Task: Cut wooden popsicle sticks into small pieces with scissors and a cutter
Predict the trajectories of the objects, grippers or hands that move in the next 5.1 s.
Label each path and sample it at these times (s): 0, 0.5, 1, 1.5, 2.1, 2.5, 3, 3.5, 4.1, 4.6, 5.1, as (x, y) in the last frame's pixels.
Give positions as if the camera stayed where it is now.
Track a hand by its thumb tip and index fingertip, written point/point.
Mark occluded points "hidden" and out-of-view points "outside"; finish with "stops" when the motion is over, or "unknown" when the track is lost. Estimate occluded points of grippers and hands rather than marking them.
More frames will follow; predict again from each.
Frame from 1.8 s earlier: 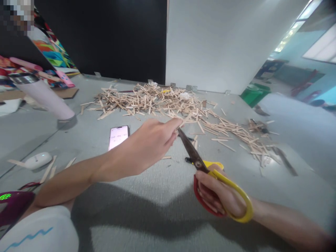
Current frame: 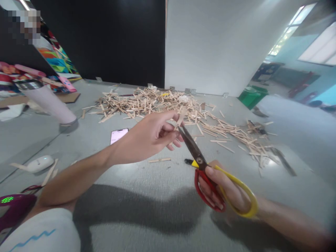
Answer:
scissors with red and yellow handles: (205, 168) (204, 170) (203, 170) (202, 173) (205, 170) (213, 163) (217, 148) (219, 151) (218, 152) (223, 152) (226, 153)
wooden popsicle stick: (180, 121) (180, 123) (181, 125) (182, 127) (179, 127) (178, 120) (198, 159) (198, 160) (199, 162) (195, 161) (199, 161)
left hand: (181, 133)/(183, 130) (184, 140)/(185, 130) (182, 139)/(185, 129) (185, 143)/(185, 134) (175, 136)/(179, 136) (181, 131)/(181, 134) (192, 161)/(193, 173) (191, 156)/(191, 160) (191, 162)/(190, 164) (186, 148)/(184, 150) (198, 162)/(196, 169)
right hand: (201, 164)/(215, 202) (194, 170)/(210, 203) (192, 169)/(209, 203) (188, 170)/(207, 200) (196, 168)/(215, 203) (213, 155)/(217, 193) (200, 154)/(207, 167) (199, 154)/(209, 171) (202, 153)/(208, 172) (204, 156)/(207, 171) (205, 156)/(209, 173)

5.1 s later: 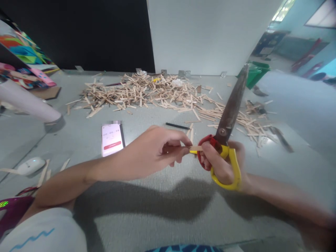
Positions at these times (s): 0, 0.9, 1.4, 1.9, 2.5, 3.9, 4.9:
scissors with red and yellow handles: (222, 138) (203, 161) (202, 156) (201, 155) (201, 153) (200, 152) (190, 132)
wooden popsicle stick: (193, 148) (165, 109) (164, 109) (166, 112) (168, 113) (167, 111) (159, 96)
left hand: (191, 150)/(190, 157) (168, 120)/(169, 108) (168, 119)/(167, 109) (168, 125)/(170, 111) (171, 125)/(171, 113) (170, 122)/(171, 109) (168, 111)/(163, 110)
right hand: (199, 142)/(204, 159) (188, 169)/(211, 177) (189, 161)/(207, 168) (191, 158)/(209, 166) (192, 157)/(208, 165) (192, 157)/(206, 164) (189, 134)/(194, 138)

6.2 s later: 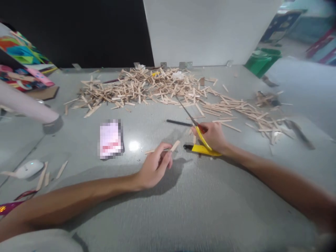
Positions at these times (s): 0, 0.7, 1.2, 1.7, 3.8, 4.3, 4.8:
scissors with red and yellow handles: (197, 127) (197, 127) (196, 126) (196, 127) (203, 149) (205, 159) (209, 165)
wooden popsicle stick: (173, 148) (166, 143) (164, 142) (162, 140) (153, 125) (160, 129) (162, 136)
left hand: (171, 154)/(173, 153) (166, 144)/(170, 148) (168, 145)/(171, 145) (164, 143)/(166, 145) (162, 118)/(158, 118) (167, 140)/(167, 125) (168, 149)/(172, 133)
right hand: (192, 129)/(205, 136) (190, 128)/(205, 136) (189, 128)/(206, 136) (189, 128)/(206, 136) (198, 151)/(205, 171) (200, 170)/(212, 178) (197, 174)/(217, 178)

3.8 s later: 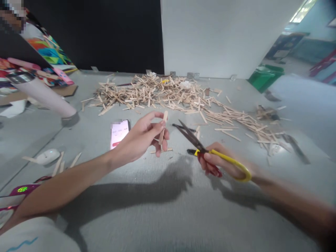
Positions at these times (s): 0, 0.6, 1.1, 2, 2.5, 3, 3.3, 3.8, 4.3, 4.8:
scissors with red and yellow handles: (205, 152) (206, 161) (209, 167) (209, 167) (207, 167) (203, 166) (203, 166) (204, 160) (211, 157) (213, 172)
wooden popsicle stick: (163, 127) (170, 131) (172, 136) (176, 137) (172, 143) (171, 146) (172, 148) (171, 135) (169, 130) (169, 131)
left hand: (172, 121)/(168, 122) (176, 140)/(176, 128) (177, 148)/(180, 135) (179, 144)/(180, 147) (180, 136)/(182, 148) (176, 133)/(179, 149) (176, 135)/(182, 151) (174, 143)/(177, 146) (174, 137)/(174, 136) (173, 142)/(174, 139)
right hand: (201, 153)/(206, 172) (202, 169)/(211, 179) (198, 174)/(216, 180) (200, 170)/(218, 176) (197, 168)/(215, 176) (195, 166)/(210, 174) (196, 164)/(210, 174) (202, 162)/(213, 171) (209, 169)/(216, 180) (216, 174)/(225, 208)

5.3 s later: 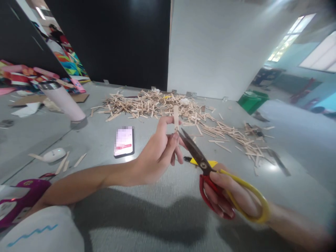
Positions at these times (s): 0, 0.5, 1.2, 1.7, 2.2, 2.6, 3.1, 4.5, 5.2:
scissors with red and yellow handles: (208, 171) (208, 170) (208, 166) (208, 163) (213, 164) (214, 166) hidden (203, 176) (199, 176)
wooden popsicle stick: (176, 124) (176, 127) (177, 126) (175, 135) (179, 133) (181, 136) (182, 134) (178, 136) (175, 137)
left hand: (181, 132)/(180, 127) (180, 136)/(179, 130) (179, 137)/(183, 128) (175, 142)/(168, 156) (178, 141)/(174, 156) (178, 144)/(173, 159) (182, 142)/(176, 157) (182, 147)/(181, 135) (181, 129)/(177, 141)
right hand: (205, 171)/(217, 204) (202, 169)/(217, 204) (206, 162)/(219, 197) (212, 154)/(214, 197) (227, 143)/(224, 207) (224, 146)/(237, 199) unknown

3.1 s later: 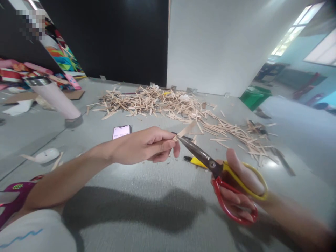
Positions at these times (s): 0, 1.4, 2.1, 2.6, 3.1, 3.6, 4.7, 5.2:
scissors with red and yellow handles: hidden (204, 179) (199, 178) (199, 178) (199, 179) (198, 176) (198, 176) (200, 172)
wooden popsicle stick: (181, 134) (177, 135) (173, 137) (174, 136) (175, 135) (175, 136) (175, 131) (176, 130)
left hand: (181, 142)/(175, 158) (182, 148)/(180, 134) (180, 128)/(176, 141) (178, 129)/(178, 141) (177, 129)/(180, 141) (179, 128)/(178, 141) (182, 130)/(180, 140) (180, 131)/(176, 143)

